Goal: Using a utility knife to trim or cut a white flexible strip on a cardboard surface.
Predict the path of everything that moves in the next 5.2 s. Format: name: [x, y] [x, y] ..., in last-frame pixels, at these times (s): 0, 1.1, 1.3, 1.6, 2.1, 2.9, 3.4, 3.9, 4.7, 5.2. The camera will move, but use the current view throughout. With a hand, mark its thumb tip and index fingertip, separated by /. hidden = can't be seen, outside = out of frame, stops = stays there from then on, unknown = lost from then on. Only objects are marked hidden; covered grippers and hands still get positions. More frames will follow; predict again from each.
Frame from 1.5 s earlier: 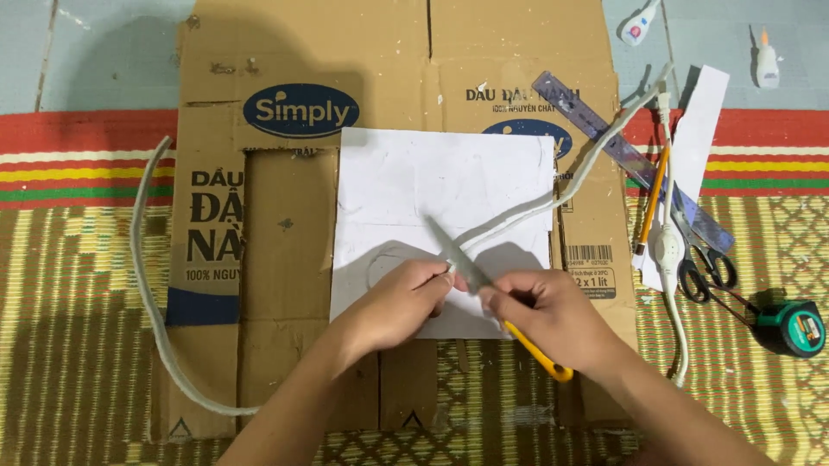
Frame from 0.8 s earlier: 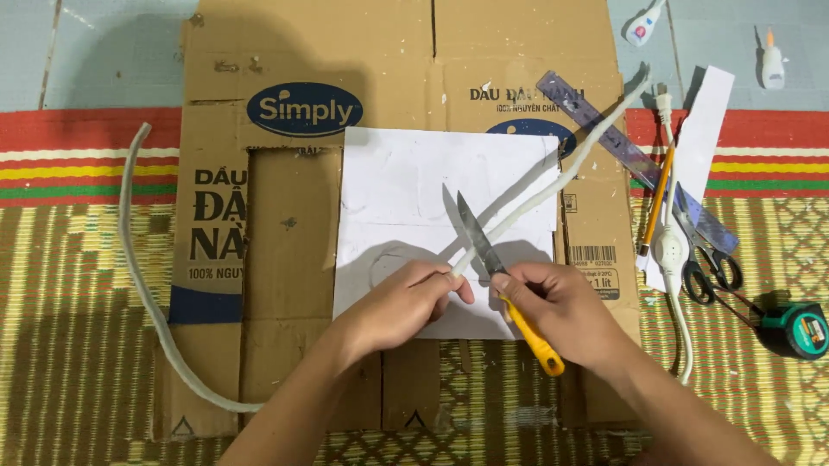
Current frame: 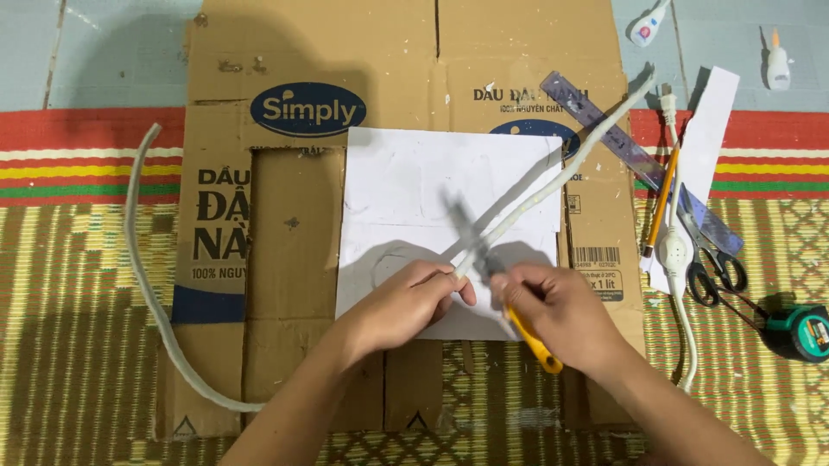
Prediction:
yellow-handled knife: [503, 287] [496, 293] [509, 283] [515, 287] [532, 280] [525, 286] [513, 301] [521, 285] [526, 284] [519, 286]
left hand: [459, 276]/[459, 312] [456, 273]/[456, 311] [455, 275]/[456, 313] [456, 275]/[459, 308] [461, 273]/[463, 293] [466, 276]/[462, 300] [465, 276]/[468, 292] [463, 276]/[467, 283] [463, 280]/[465, 299] [462, 277]/[462, 301]
right hand: [502, 286]/[498, 314] [499, 297]/[496, 321] [505, 290]/[502, 316] [508, 289]/[508, 313] [526, 279]/[523, 307] [522, 279]/[520, 308] [512, 292]/[514, 320] [517, 280]/[523, 311] [522, 277]/[527, 310] [513, 283]/[517, 314]

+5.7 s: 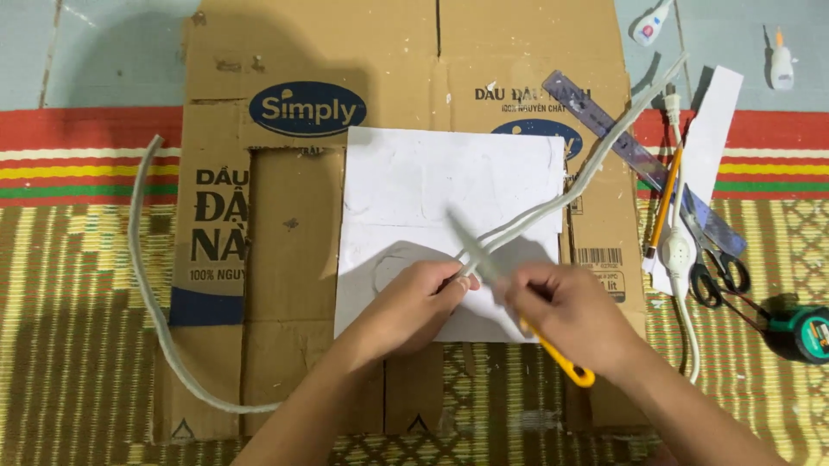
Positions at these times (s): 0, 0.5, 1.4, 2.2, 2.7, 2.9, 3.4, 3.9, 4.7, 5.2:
yellow-handled knife: [513, 295] [512, 294] [510, 281] [516, 281] [512, 284] [512, 282] [520, 278] [512, 282] [518, 277] [512, 284]
left hand: [464, 280]/[454, 310] [466, 280]/[458, 311] [465, 282]/[473, 285] stops
right hand: [511, 289]/[514, 321] [508, 285]/[513, 320] [506, 286]/[511, 316] [510, 278]/[513, 313] [511, 280]/[511, 312] [510, 279]/[510, 312] [516, 272]/[513, 304] [512, 274]/[511, 312] [518, 270]/[511, 300] [508, 280]/[509, 312]

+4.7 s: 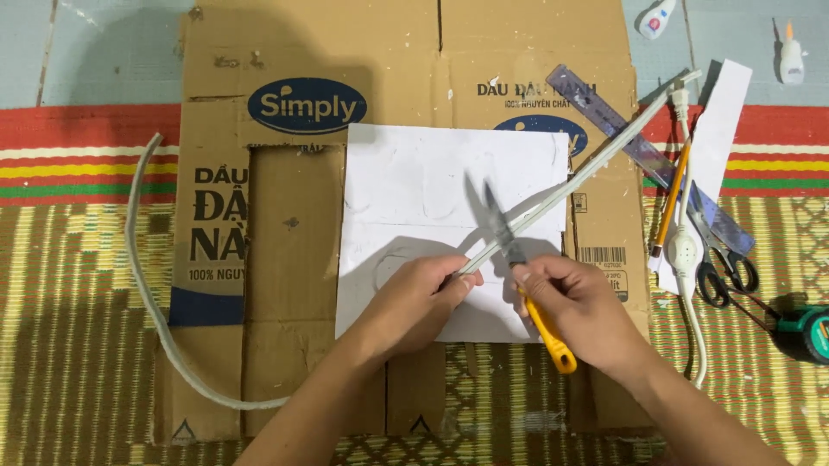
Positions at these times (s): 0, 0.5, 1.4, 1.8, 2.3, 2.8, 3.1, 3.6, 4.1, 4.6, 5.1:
yellow-handled knife: [523, 276] [517, 282] [518, 278] [517, 281] [512, 286] stops
left hand: [466, 278]/[475, 286] [466, 276]/[478, 285] [468, 279]/[478, 280] [467, 278]/[477, 283] [468, 277]/[476, 283] [469, 276]/[469, 296] [467, 277]/[462, 300] [466, 278]/[454, 304] [470, 280]/[455, 305] [472, 284]/[459, 306] [470, 283]/[462, 306]
right hand: [524, 268]/[516, 299] [513, 279]/[515, 311] [513, 275]/[511, 306] [513, 277]/[509, 306] [509, 278]/[508, 313] [506, 288]/[503, 319] [499, 289]/[502, 323] [500, 293]/[504, 325] [496, 292]/[503, 328] [501, 285]/[503, 322] [501, 290]/[500, 319]

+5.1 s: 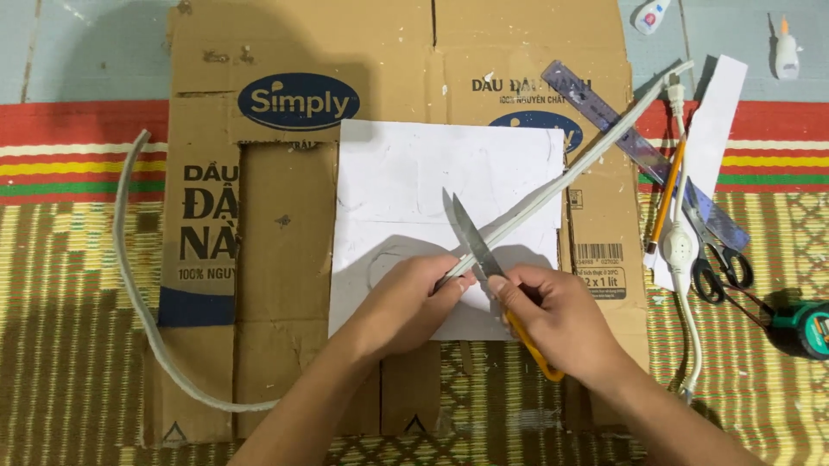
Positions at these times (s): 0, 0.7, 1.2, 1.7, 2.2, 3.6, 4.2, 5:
yellow-handled knife: [501, 286] [511, 272] [513, 276] [489, 293] [492, 294] [490, 294] [492, 293] [481, 295]
left hand: [465, 281]/[457, 303] [442, 286]/[462, 266] [455, 274]/[459, 287] [450, 285]/[458, 295] [449, 285]/[444, 307] stops
right hand: [496, 287]/[495, 317] [512, 267]/[504, 298] [510, 278]/[505, 301] [487, 297]/[498, 329] [486, 295]/[501, 331] [486, 296]/[495, 325] [481, 299]/[493, 332] [481, 301]/[494, 326]

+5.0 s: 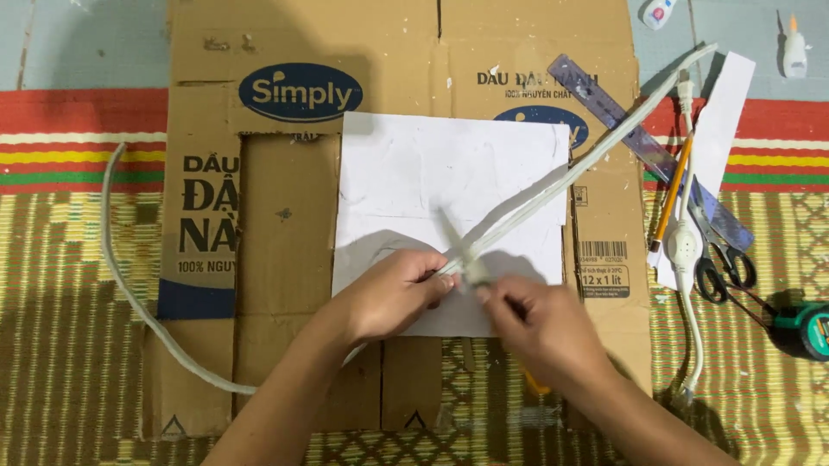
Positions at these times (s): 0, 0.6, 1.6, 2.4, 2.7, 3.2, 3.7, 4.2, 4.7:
yellow-handled knife: [484, 293] [502, 282] [499, 291] [490, 300] [491, 297] [486, 302] [488, 303] [495, 303] [498, 294]
left hand: [450, 283]/[447, 304] [443, 278]/[468, 283] [439, 290]/[462, 294] [441, 286]/[455, 298] [439, 287]/[462, 293] [439, 287]/[459, 297] [438, 288]/[459, 295] [439, 287]/[460, 294] [449, 292]/[447, 280]
right hand: [484, 299]/[497, 324] [497, 285]/[496, 311] [490, 297]/[490, 325] [484, 298]/[489, 329] [480, 302]/[484, 332] [480, 302]/[486, 330] [482, 302]/[485, 331] [485, 301]/[489, 329] [494, 289]/[491, 316]

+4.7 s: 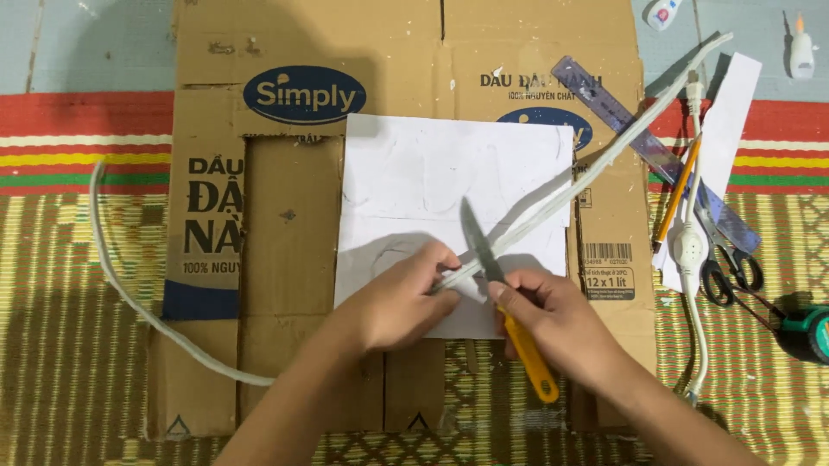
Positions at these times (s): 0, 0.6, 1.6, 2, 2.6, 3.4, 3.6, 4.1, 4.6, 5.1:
yellow-handled knife: [503, 296] [518, 282] [509, 287] [504, 291] [497, 295] [664, 208] [583, 223] [514, 285] [507, 285] [526, 290]
long white flexible strip: [444, 283] [445, 261] [447, 265] [447, 265] [446, 263] [460, 259] [453, 252] [444, 255] [435, 252] [436, 256]
left hand: [453, 294]/[451, 282] [453, 262]/[448, 279] [452, 273]/[447, 285] [452, 272]/[450, 288] [453, 271]/[449, 286] [470, 258]/[448, 273] [456, 259]/[437, 266] [445, 265]/[434, 277] [436, 264]/[422, 287] [439, 265]/[426, 290]
right hand: [498, 291]/[495, 319] [514, 271]/[508, 298] [504, 281]/[500, 309] [496, 288]/[495, 316] [495, 293]/[497, 319] [607, 214]/[624, 166] [587, 232]/[548, 224] [522, 285]/[515, 302] [508, 295]/[508, 300] [520, 303]/[532, 316]

